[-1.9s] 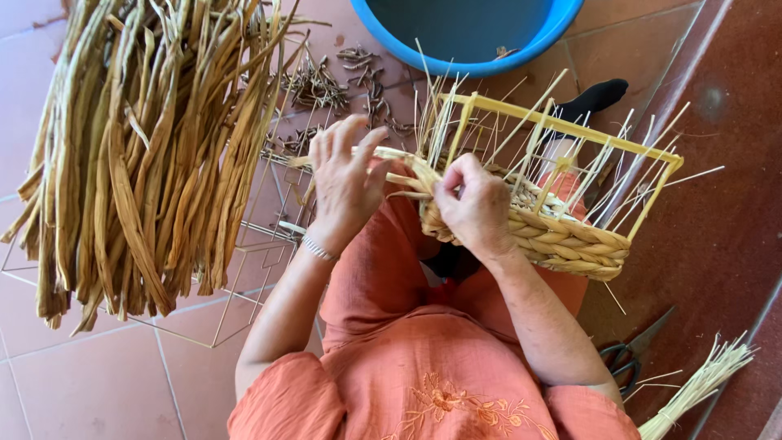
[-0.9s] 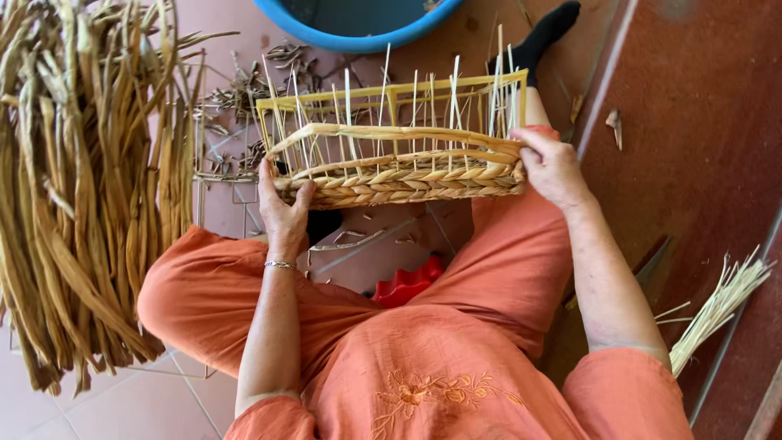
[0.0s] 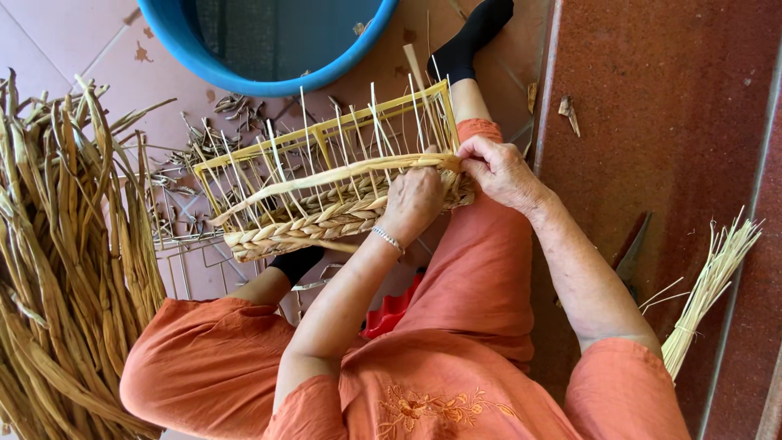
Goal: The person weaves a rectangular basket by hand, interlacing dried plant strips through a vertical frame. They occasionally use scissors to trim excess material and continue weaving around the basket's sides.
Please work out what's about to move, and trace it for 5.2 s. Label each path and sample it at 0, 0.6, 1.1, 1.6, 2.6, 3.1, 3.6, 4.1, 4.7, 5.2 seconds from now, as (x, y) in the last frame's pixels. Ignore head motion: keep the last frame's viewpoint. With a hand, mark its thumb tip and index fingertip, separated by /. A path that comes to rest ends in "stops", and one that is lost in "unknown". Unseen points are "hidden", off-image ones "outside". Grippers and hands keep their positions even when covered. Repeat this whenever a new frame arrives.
rectangular woven basket with yellow frame: (336, 183) (338, 181) (333, 178) (333, 178) (336, 178) (336, 179) (348, 177) (391, 165) (389, 157) (379, 168)
left hand: (440, 177)/(433, 162) (444, 205)/(448, 192) (396, 202)/(395, 181) (386, 189)/(396, 184) (421, 148)/(420, 155) (393, 201)/(383, 171) (347, 214)/(338, 216) (155, 255)/(151, 264) (76, 329)/(60, 335) outside
right hand: (462, 161)/(462, 155) (450, 166)/(449, 164) (445, 153)/(452, 138) (458, 187)/(435, 167) (441, 170)/(435, 162) (437, 177)/(435, 176) (442, 158)/(436, 145) (467, 152)/(471, 146) (472, 150)/(474, 143) (464, 143)/(472, 127)

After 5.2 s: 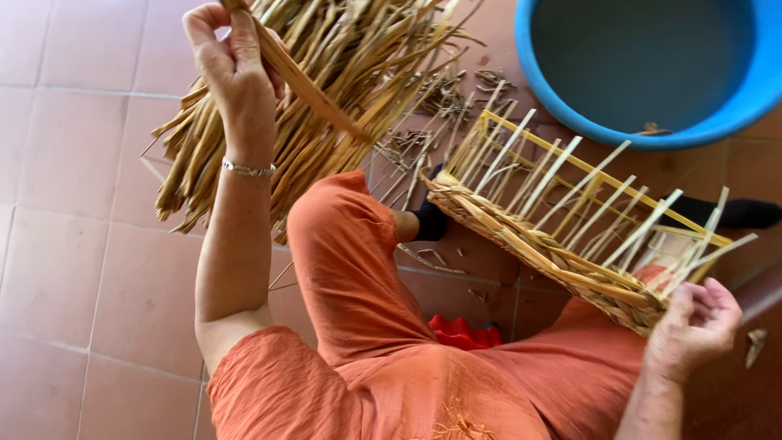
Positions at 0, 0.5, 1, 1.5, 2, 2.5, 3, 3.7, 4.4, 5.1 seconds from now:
rectangular woven basket with yellow frame: (574, 226) (599, 234) (615, 223) (594, 218) (592, 216) (589, 219) (586, 217) (592, 223) (582, 218) (600, 225)
long dried plant strip: (293, 79) (476, 171) (507, 179) (484, 181) (511, 201) (514, 196) (508, 191) (504, 254) (511, 276) (510, 263)
left hand: (238, 17)/(238, 24) (434, 131)/(435, 137) (561, 243)/(569, 220) (623, 256)/(631, 252) (637, 290)/(637, 281) (605, 301)/(625, 285) (615, 250)/(632, 238) (603, 279)/(610, 289) (546, 256)/(532, 249) (602, 230)/(605, 217)
right hand: (677, 284)/(699, 281) (630, 275)/(622, 251) (640, 280)/(645, 270) (661, 286)/(671, 281) (653, 310)/(668, 312) (648, 286)/(672, 276) (631, 291)/(635, 278) (640, 283)/(642, 276) (634, 275)/(634, 285) (636, 280)/(654, 271)

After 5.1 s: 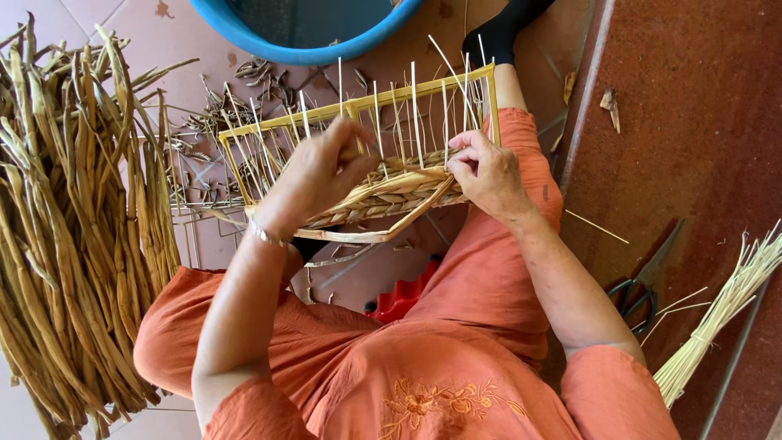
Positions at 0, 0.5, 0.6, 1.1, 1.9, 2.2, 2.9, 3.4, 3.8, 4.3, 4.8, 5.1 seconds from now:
long dried plant strip: (354, 237) (368, 239) (356, 224) (329, 182) (328, 157) (323, 202) (326, 200) (319, 205) (323, 226) (330, 228) (323, 229) hidden
left hand: (366, 162)/(359, 151) (437, 162)/(427, 153) (415, 223)/(407, 190) (333, 189)/(302, 173) (390, 182)/(417, 181) (381, 193)/(370, 160) (390, 226)/(386, 220) (395, 189)/(401, 165) (386, 158)/(394, 164) (412, 210)/(407, 189) (355, 190)/(364, 173) (361, 199)/(365, 195)
right hand: (451, 159)/(455, 142) (447, 159)/(470, 143) (447, 154)/(458, 151) (434, 181)/(428, 173) (437, 163)/(433, 156) (429, 181)/(430, 178) (413, 168)/(413, 157) (428, 173)/(420, 163) (425, 172)/(422, 151) (418, 178)/(403, 177) (418, 181)/(415, 176) (417, 176)/(414, 178)

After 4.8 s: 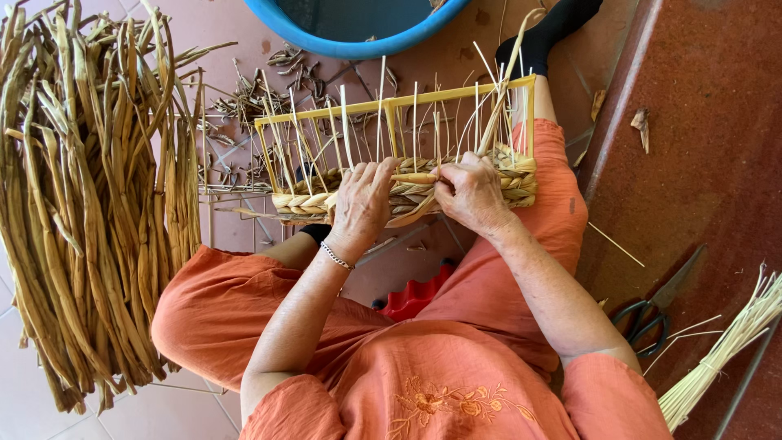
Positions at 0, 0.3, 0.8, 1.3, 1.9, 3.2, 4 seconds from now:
left hand: (379, 184)/(389, 168) (383, 193)/(386, 190) (394, 175)/(397, 168) (421, 195)/(415, 175) (434, 189)/(428, 185) (405, 230)/(396, 213) (414, 143)/(407, 133)
right hand: (441, 181)/(439, 175) (442, 175)/(438, 177) (435, 182)/(438, 179) (438, 179)/(438, 179) (443, 179)/(438, 178) (429, 163)/(425, 158) (434, 177)/(436, 171)

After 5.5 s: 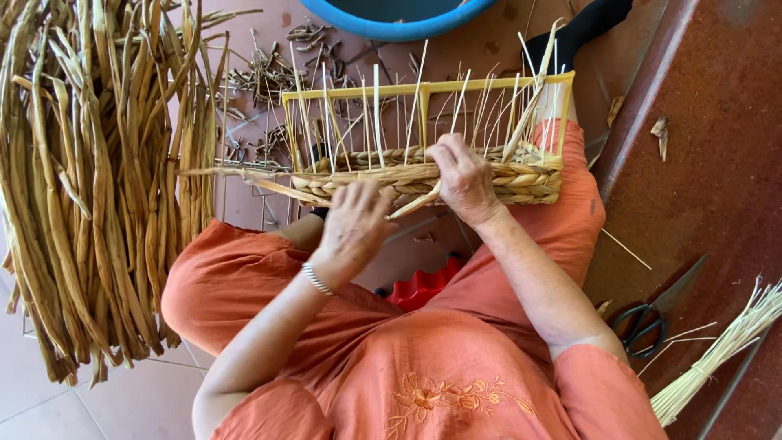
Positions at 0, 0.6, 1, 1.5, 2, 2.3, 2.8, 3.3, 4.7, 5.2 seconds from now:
rectangular woven basket with yellow frame: (426, 149) (418, 150) (422, 150) (424, 151) (428, 150) (416, 154) (415, 154) (438, 152) (454, 156) (453, 154)
left hand: (379, 222)/(387, 191) (410, 171)/(422, 153) (408, 154)/(411, 123) (388, 171)/(387, 168) (385, 177)/(384, 186) (366, 171)/(369, 171) (314, 170)/(327, 177) (265, 179)/(300, 185) (431, 155)/(426, 152) (400, 202)/(390, 167)
right hand: (439, 148)/(431, 151) (434, 153)/(440, 131) (425, 168)/(426, 171) (413, 156)/(423, 152) (418, 144)/(425, 148) (444, 152)/(440, 146) (545, 154)/(547, 153) (575, 147)/(576, 147) (445, 178)/(442, 169) (433, 179)/(428, 178)

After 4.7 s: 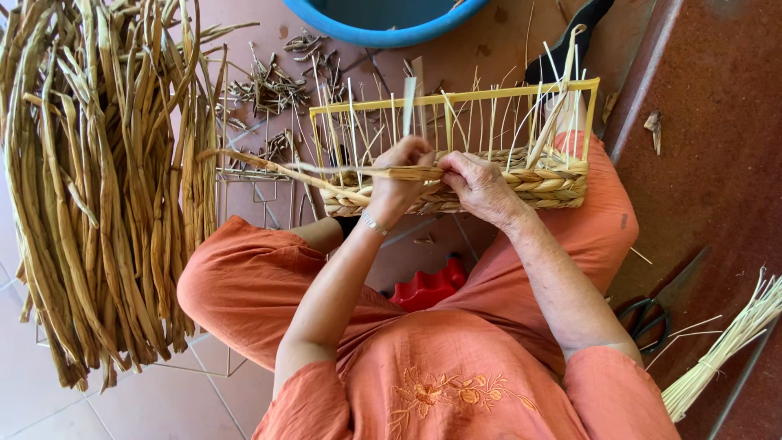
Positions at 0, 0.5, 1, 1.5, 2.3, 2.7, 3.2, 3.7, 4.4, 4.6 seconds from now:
left hand: (430, 154)/(426, 151) (400, 201)/(390, 166) (354, 201)/(340, 195) (406, 190)/(396, 186) (340, 194)/(336, 188) (410, 170)/(409, 166) (380, 192)/(400, 188) (365, 192)/(361, 184) (395, 192)/(398, 180) (409, 164)/(400, 147)
right hand: (445, 177)/(442, 168) (433, 178)/(427, 177) (436, 168)/(439, 172) (437, 176)/(442, 174) (427, 187)/(420, 169) (430, 177)/(425, 168) (419, 170)/(417, 169) (421, 161)/(429, 163) (421, 175)/(417, 167) (425, 174)/(418, 166)

